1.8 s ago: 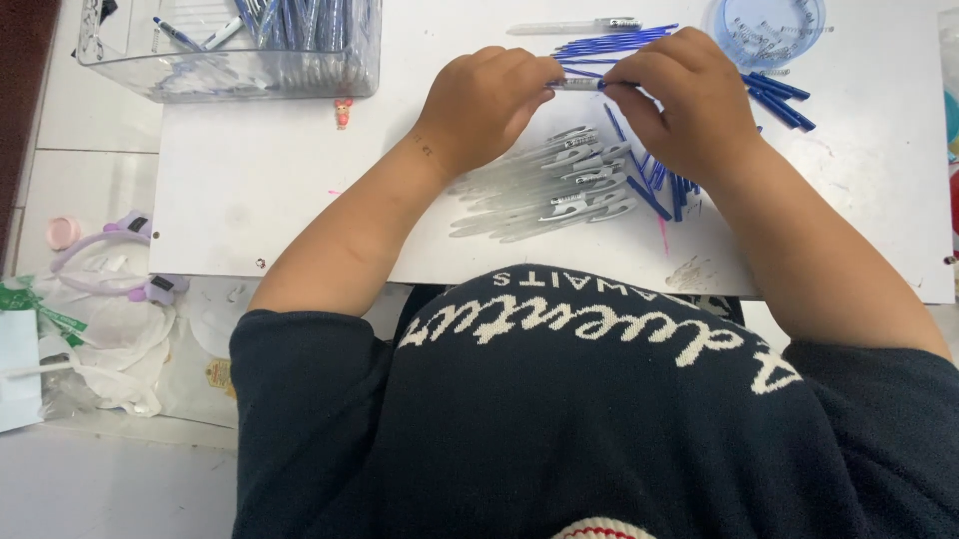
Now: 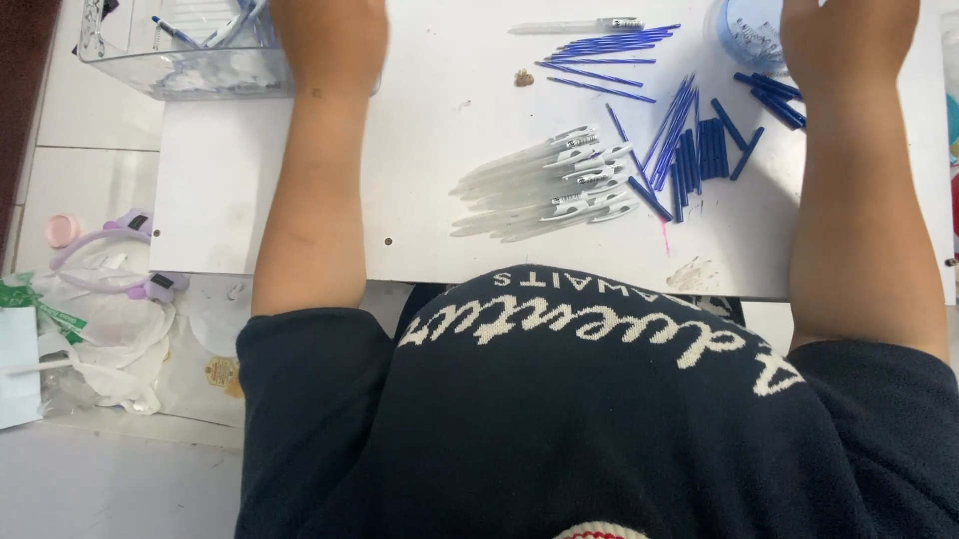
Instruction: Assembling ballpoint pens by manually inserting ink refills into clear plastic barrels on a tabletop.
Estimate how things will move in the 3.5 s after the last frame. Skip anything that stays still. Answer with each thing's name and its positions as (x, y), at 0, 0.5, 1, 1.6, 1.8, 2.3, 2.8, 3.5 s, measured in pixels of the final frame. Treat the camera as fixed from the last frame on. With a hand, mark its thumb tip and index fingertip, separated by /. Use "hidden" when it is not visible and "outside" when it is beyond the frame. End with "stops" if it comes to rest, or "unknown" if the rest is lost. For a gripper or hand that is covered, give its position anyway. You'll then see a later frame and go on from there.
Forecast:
clear pen barrel with white clip: hidden (537, 128) (541, 112) (546, 108) (546, 108) (549, 112) (568, 86) (568, 75)
left hand: (481, 29)/(470, 21) (535, 143)/(524, 131) (520, 124)/(519, 115) (522, 120)/(527, 110) (525, 118)/(530, 110) (527, 121)/(534, 112) (535, 94)/(547, 87) (534, 86)/(546, 76)

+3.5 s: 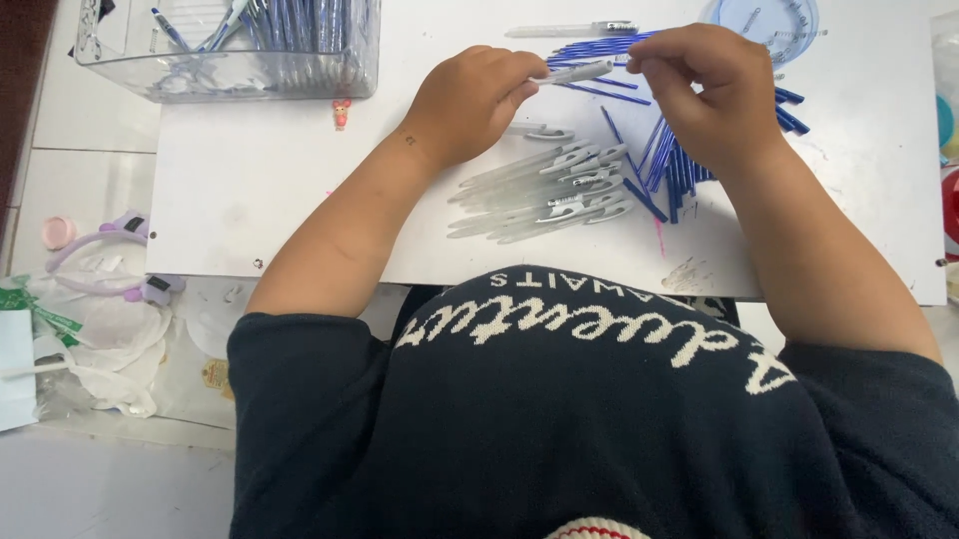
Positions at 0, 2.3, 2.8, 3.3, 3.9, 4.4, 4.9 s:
clear pen barrel with white clip: (563, 75) (532, 28) (549, 61) (546, 47) (555, 55) (573, 88) (567, 72)
thin blue ink refill: hidden hidden (540, 64) (533, 54) (540, 61) (562, 90) (555, 73)
dark blue pen plunger tube: hidden hidden hidden hidden hidden (620, 87) (634, 63)
left hand: (530, 86)/(541, 76) (474, 67)/(508, 39) (514, 75)/(524, 65) (509, 64)/(519, 56) (518, 74)/(530, 63) (536, 98)/(553, 85) (534, 86)/(547, 71)

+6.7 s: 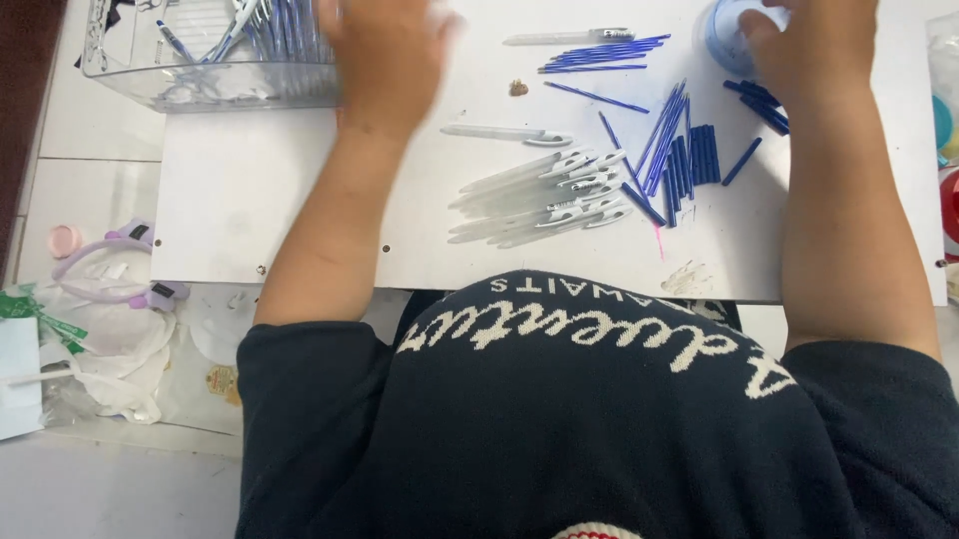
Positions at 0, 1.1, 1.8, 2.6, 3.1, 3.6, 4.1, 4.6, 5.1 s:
clear pen barrel with white clip: (509, 135) (549, 100) (520, 51) (521, 44) (529, 64) (511, 28) (532, 60) (536, 66) (554, 89)
thin blue ink refill: (596, 97) (596, 97) (590, 96) (603, 40) (591, 64) hidden hidden hidden hidden
dark blue pen plunger tube: hidden hidden hidden hidden hidden hidden (699, 75) (654, 69) (605, 87)
left hand: (451, 20)/outside (535, 104)/(532, 96) (501, 64)/(495, 58) (500, 61)/(495, 50) (505, 72)/(503, 70) (487, 49)/(495, 40) (508, 74)/(514, 67) (513, 82)/(518, 74) (531, 95)/(544, 85)
right hand: (747, 12)/outside (596, 102)/(589, 103) (624, 91)/(622, 91) (660, 53)/(648, 61) (637, 54)/(630, 62) (732, 74)/(744, 84) (708, 77)/(709, 75) (664, 82)/(663, 71) (611, 88)/(605, 78)

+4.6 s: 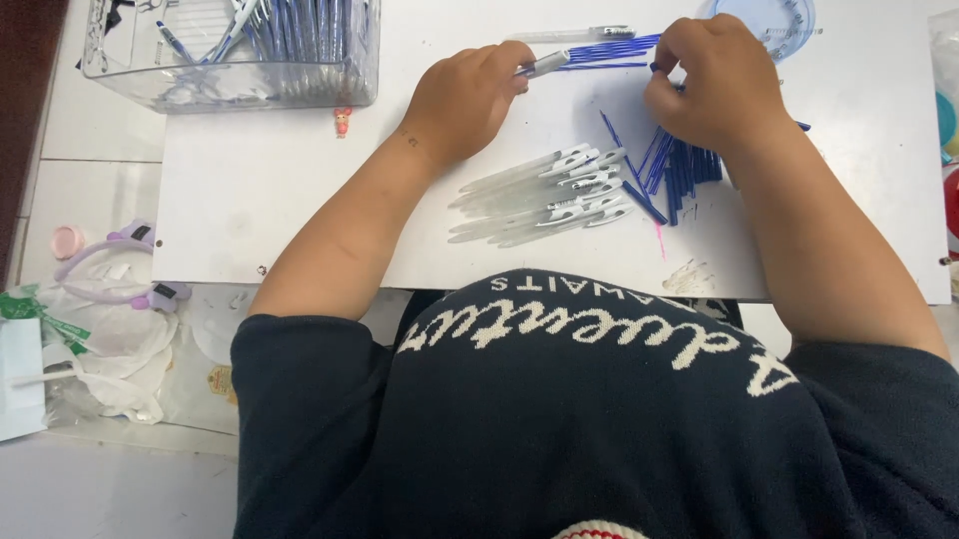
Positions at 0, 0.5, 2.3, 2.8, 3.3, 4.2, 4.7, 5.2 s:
clear pen barrel with white clip: (536, 66) (555, 90) (540, 50) hidden hidden hidden hidden hidden
clear pen barrel with white clip: hidden hidden hidden hidden hidden (540, 116) (542, 111) (547, 84)
dark blue pen plunger tube: (656, 67) (606, 87) hidden hidden hidden hidden hidden hidden
left hand: (514, 82)/(519, 73) (532, 95)/(545, 84) (511, 73)/(534, 45) unknown
right hand: (666, 81)/(665, 70) (613, 87)/(607, 77) (635, 60)/(626, 34) unknown

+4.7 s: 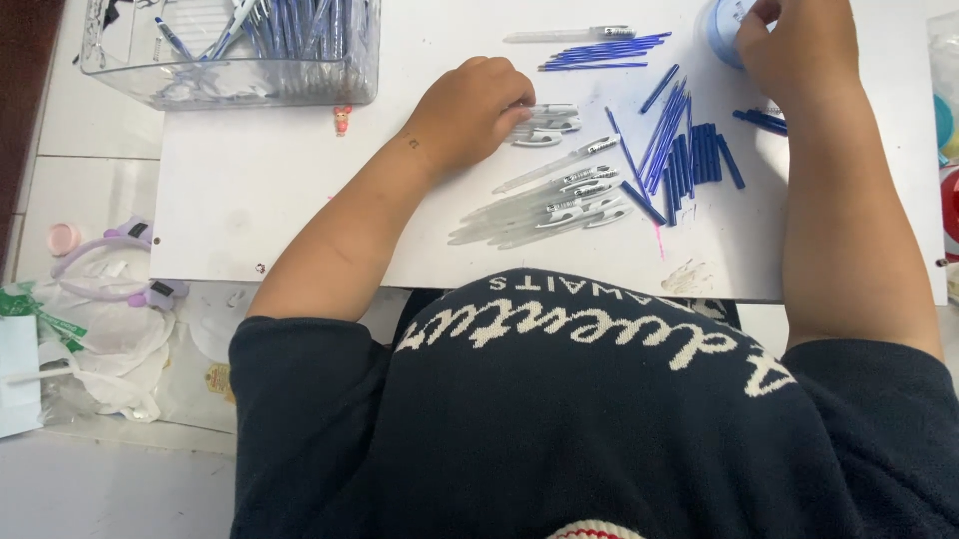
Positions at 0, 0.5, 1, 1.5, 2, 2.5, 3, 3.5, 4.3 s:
clear pen barrel with white clip: (542, 109) (547, 81) (555, 88) (559, 95) (542, 68) (551, 78) (566, 98) (506, 15) (541, 45)
thin blue ink refill: (623, 145) (623, 145) (623, 145) (623, 145) (616, 117) (604, 81) hidden hidden hidden
left hand: (522, 109)/(522, 111) (523, 83)/(531, 83) (531, 91)/(536, 83) (538, 99)/(539, 92) (519, 83)/(522, 72) (533, 90)/(543, 68) (530, 97)/(552, 89) (489, 37)/(502, 22) (517, 66)/(520, 63)

